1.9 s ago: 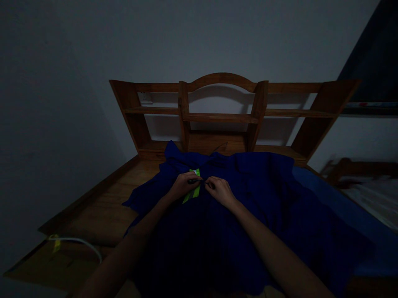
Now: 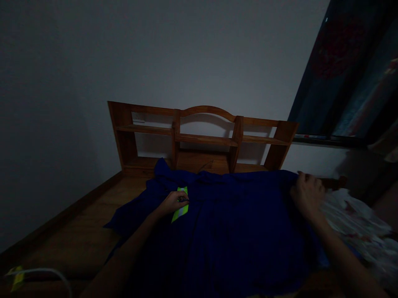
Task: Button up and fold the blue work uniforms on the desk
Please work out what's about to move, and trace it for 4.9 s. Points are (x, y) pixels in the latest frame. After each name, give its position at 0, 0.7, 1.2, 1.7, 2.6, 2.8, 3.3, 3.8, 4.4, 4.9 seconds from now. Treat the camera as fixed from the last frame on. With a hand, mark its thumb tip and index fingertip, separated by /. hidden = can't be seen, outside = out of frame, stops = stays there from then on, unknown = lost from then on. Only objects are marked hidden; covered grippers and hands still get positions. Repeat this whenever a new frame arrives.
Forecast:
left hand: (188, 203)/(190, 201) (188, 207)/(191, 203) (189, 204)/(191, 202) (189, 198)/(194, 194) (214, 203)/(214, 200) (215, 202)/(216, 198) (216, 201)/(218, 194) (216, 201)/(218, 197) (217, 203)/(219, 199) (215, 197)/(218, 196)
right hand: (294, 182)/(299, 175) (195, 208)/(194, 206) (199, 204)/(196, 203) (218, 203)/(215, 204) (223, 201)/(221, 202) (223, 200)/(222, 201) (223, 199)/(223, 201) (223, 200)/(223, 202) (222, 201)/(222, 203) (221, 197)/(223, 198)

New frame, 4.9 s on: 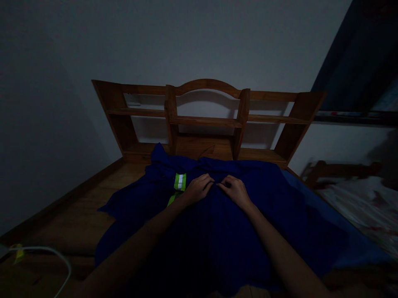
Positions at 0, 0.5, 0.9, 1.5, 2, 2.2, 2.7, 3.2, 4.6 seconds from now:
left hand: (212, 183)/(215, 183) (205, 177)/(208, 178) (231, 191)/(234, 186) (238, 189)/(238, 189) (236, 191)/(239, 185) (236, 189)/(238, 184) (236, 192)/(238, 189) (236, 192)/(237, 190) (237, 187)/(238, 186)
right hand: (219, 184)/(222, 185) (239, 189)/(236, 184) (246, 189)/(242, 188) (247, 186)/(241, 184) (245, 189)/(240, 185) (242, 189)/(238, 188) (246, 186)/(240, 184) stops

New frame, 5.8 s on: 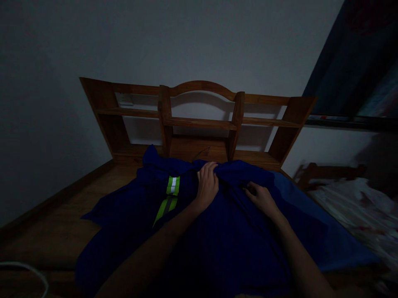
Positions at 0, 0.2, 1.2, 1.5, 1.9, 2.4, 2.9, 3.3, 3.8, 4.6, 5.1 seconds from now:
left hand: (215, 176)/(219, 167) (229, 185)/(237, 178) (230, 187)/(233, 184) (234, 196)/(236, 195) (237, 201)/(242, 196) (237, 199)/(242, 196) (233, 192)/(237, 190) (229, 182)/(227, 182) (233, 187)/(234, 180) (233, 191)/(237, 185) (233, 192)/(237, 186)
right hand: (245, 189)/(248, 192) (248, 185)/(247, 185) (248, 185)/(247, 186) (250, 184)/(249, 186) (248, 185)/(248, 188) (247, 185)/(248, 188) (248, 183)/(251, 185) (247, 186)/(246, 184) (245, 191)/(242, 184) (244, 190)/(244, 186) (243, 193)/(243, 194)

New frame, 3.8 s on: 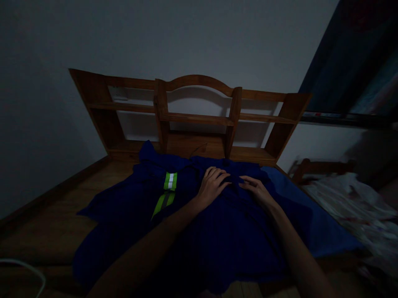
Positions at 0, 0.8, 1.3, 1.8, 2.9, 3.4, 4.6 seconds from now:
left hand: (229, 182)/(231, 175) (229, 186)/(233, 179) (230, 187)/(233, 181) (231, 190)/(234, 185) (229, 185)/(231, 179) (231, 190)/(233, 186) (229, 185)/(232, 180)
right hand: (241, 185)/(238, 179) (240, 184)/(240, 181) (239, 187)/(239, 189) (239, 183)/(238, 185) stops

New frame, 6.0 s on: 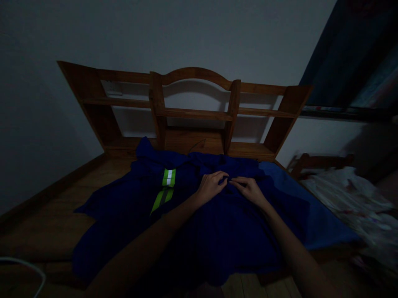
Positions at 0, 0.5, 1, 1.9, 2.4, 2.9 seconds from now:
dark blue work jacket with wide reflective stripes: (201, 209) (199, 211) (198, 212) (156, 147) (133, 145) hidden

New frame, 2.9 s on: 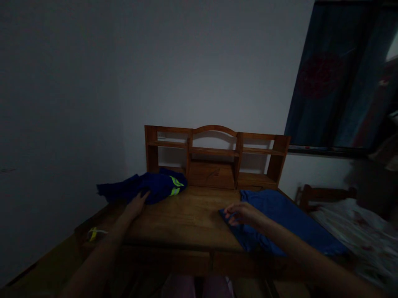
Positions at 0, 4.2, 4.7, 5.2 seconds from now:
lighter blue work jacket with thin reflective stripe: hidden (210, 229) (212, 231) (214, 215)

